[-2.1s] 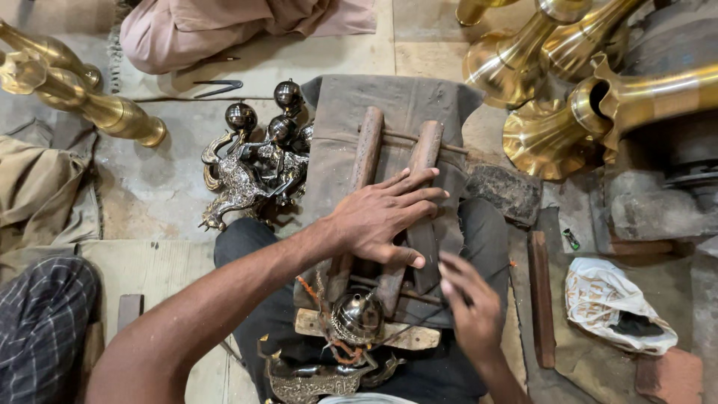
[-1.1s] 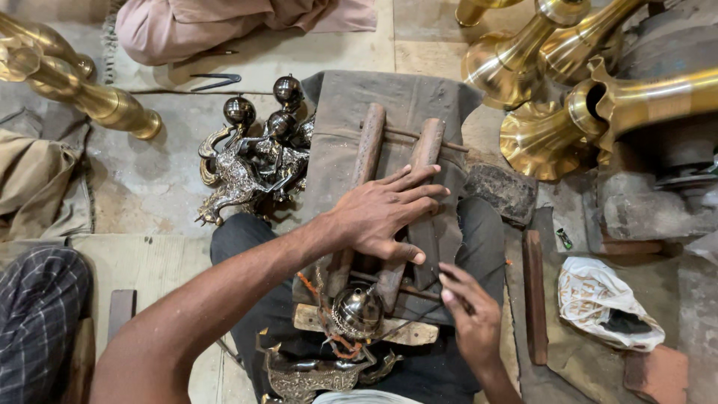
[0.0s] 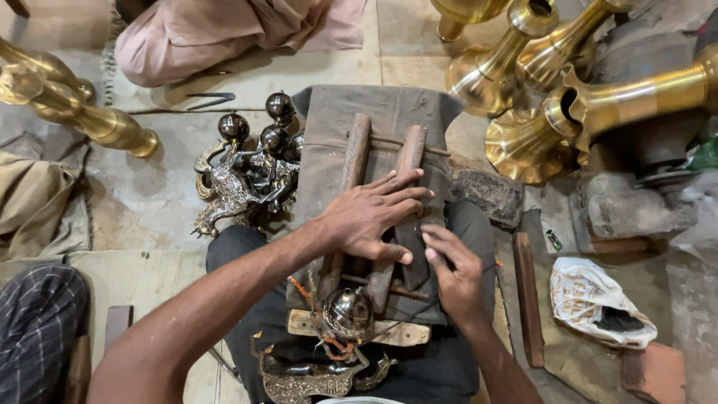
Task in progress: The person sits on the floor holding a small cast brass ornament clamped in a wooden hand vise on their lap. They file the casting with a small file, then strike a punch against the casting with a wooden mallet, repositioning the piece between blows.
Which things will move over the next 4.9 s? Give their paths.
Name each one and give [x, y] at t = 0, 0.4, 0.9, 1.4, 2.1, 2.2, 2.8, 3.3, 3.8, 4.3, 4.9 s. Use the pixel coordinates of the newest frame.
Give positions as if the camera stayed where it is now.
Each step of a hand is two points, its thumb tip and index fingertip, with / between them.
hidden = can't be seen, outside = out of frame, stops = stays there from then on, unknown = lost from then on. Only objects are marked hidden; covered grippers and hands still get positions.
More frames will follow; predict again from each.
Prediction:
thin metal engraving tool: [438, 248] [437, 298] [431, 314] [441, 341] [454, 349] [450, 345] [444, 309] [447, 302] [455, 308] [465, 313] [471, 355]
left hand: [408, 265]/[418, 208] [402, 291]/[409, 233] [400, 322]/[410, 262] [417, 361]/[424, 297] [407, 349]/[417, 271] [414, 322]/[418, 249] [406, 335]/[413, 253] [411, 336]/[417, 254] [420, 339]/[425, 261] [429, 345]/[433, 265] [424, 343]/[431, 267]
right hand: [430, 260]/[427, 246] [426, 295]/[421, 279] [421, 313]/[417, 298] [430, 342]/[428, 326] [439, 361]/[433, 343] [440, 337]/[434, 315] [433, 315]/[428, 296] [435, 308]/[430, 290] [445, 316]/[438, 298] [453, 317]/[446, 299] [458, 352]/[452, 331]

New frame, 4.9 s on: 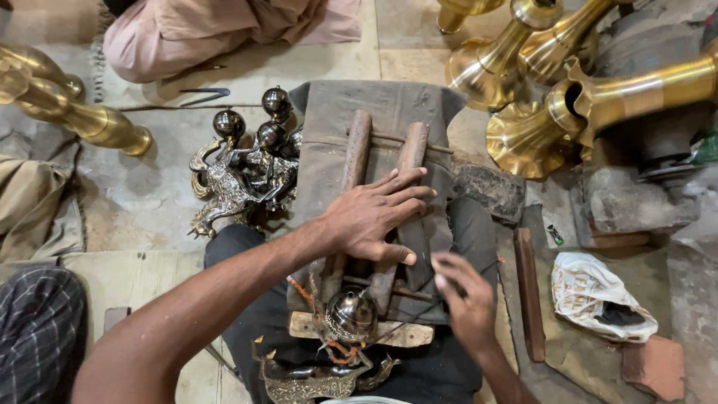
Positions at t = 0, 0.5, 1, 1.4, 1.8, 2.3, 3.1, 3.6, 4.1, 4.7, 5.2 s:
thin metal engraving tool: [450, 279] [440, 289] [436, 289] [438, 282] [433, 252] [437, 266] [427, 234] [427, 241] [431, 256] [434, 285] [429, 277]
left hand: [412, 262]/[419, 208] [404, 264]/[410, 209] [403, 263]/[405, 212] [404, 261]/[407, 208] [405, 260]/[411, 205] [406, 257]/[412, 202] [403, 259]/[408, 201] [404, 258]/[410, 202] [401, 257]/[413, 203] [397, 256]/[408, 206] [394, 259]/[400, 208]
right hand: [439, 278]/[435, 263] [431, 284]/[426, 271] [427, 285]/[423, 272] [427, 276]/[422, 262] [423, 254]/[421, 240] [427, 265]/[422, 250] [421, 240]/[417, 229] [420, 243]/[419, 235] [422, 258]/[419, 247] [425, 281]/[421, 268] [419, 278]/[415, 261]

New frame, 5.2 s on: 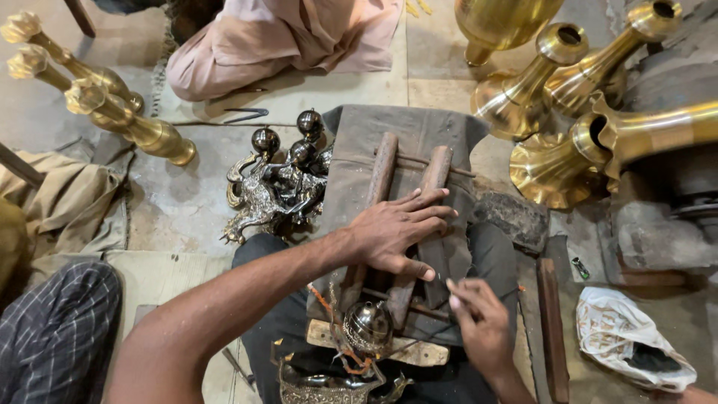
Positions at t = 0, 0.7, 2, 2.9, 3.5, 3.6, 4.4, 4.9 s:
thin metal engraving tool: [462, 301] [458, 280] [454, 271] [453, 269] [454, 305] [456, 312] [461, 311] [460, 316]
right hand: [452, 301]/[449, 283] [448, 283]/[445, 266] [447, 276]/[443, 262] [448, 277]/[445, 263] [446, 306]/[442, 290] stops

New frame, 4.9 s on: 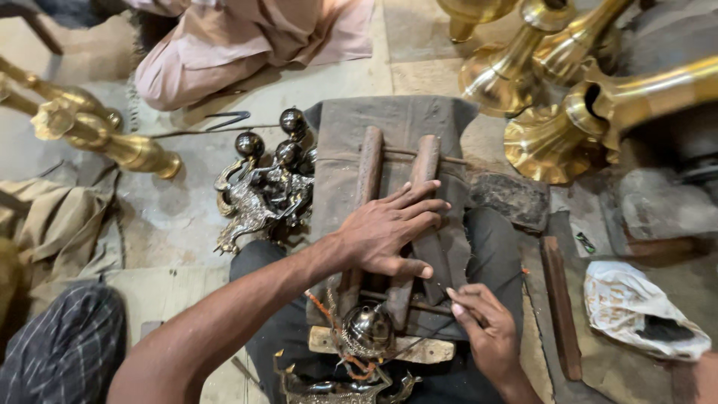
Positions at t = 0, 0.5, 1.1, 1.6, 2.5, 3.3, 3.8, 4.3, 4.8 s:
thin metal engraving tool: [463, 306] [465, 297] [458, 264] [457, 259] [459, 270] [467, 304] [462, 276] [461, 257] [463, 259]
right hand: [453, 300]/[446, 284] [454, 296]/[450, 279] [451, 267]/[444, 253] [450, 266]/[446, 251] [454, 272]/[449, 260] [456, 296]/[450, 281] [452, 280]/[448, 264] [454, 270]/[450, 259] [456, 269]/[452, 256]

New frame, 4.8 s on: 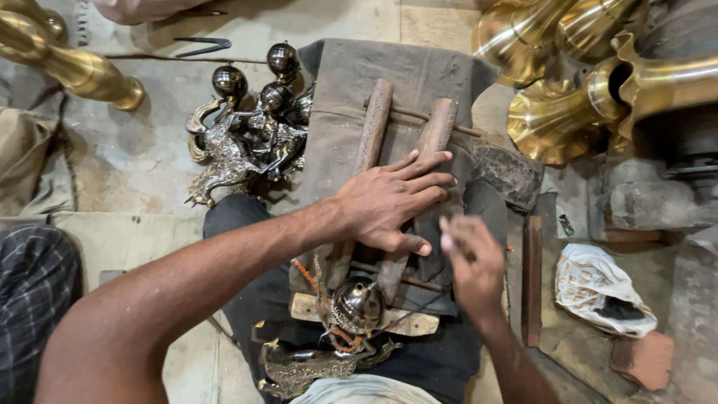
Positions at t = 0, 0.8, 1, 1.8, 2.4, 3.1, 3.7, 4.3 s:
thin metal engraving tool: [457, 240] [454, 227] [459, 283] [458, 282] [457, 246] [456, 260] [463, 276] [465, 275]
right hand: [448, 249]/[447, 236] [447, 241]/[445, 228] [448, 272]/[445, 258] [450, 271]/[445, 255] [450, 256]/[447, 240] [451, 260]/[448, 242] [460, 278]/[458, 263] [456, 274]/[455, 259]

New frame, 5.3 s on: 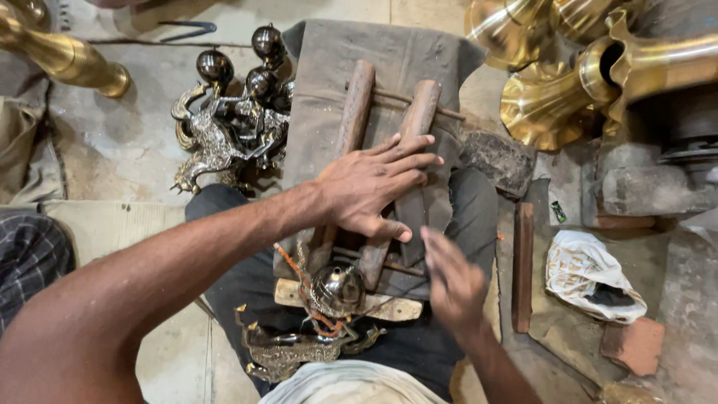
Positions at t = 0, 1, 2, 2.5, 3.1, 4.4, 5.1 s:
thin metal engraving tool: [433, 255] [430, 245] [429, 244] [433, 266] [425, 220] [428, 223] [436, 264]
right hand: [431, 253]/[424, 235] [431, 250]/[423, 234] [429, 249]/[422, 233] [429, 254]/[425, 239] [428, 238]/[423, 224] [430, 234]/[424, 218] [435, 266]/[429, 250]

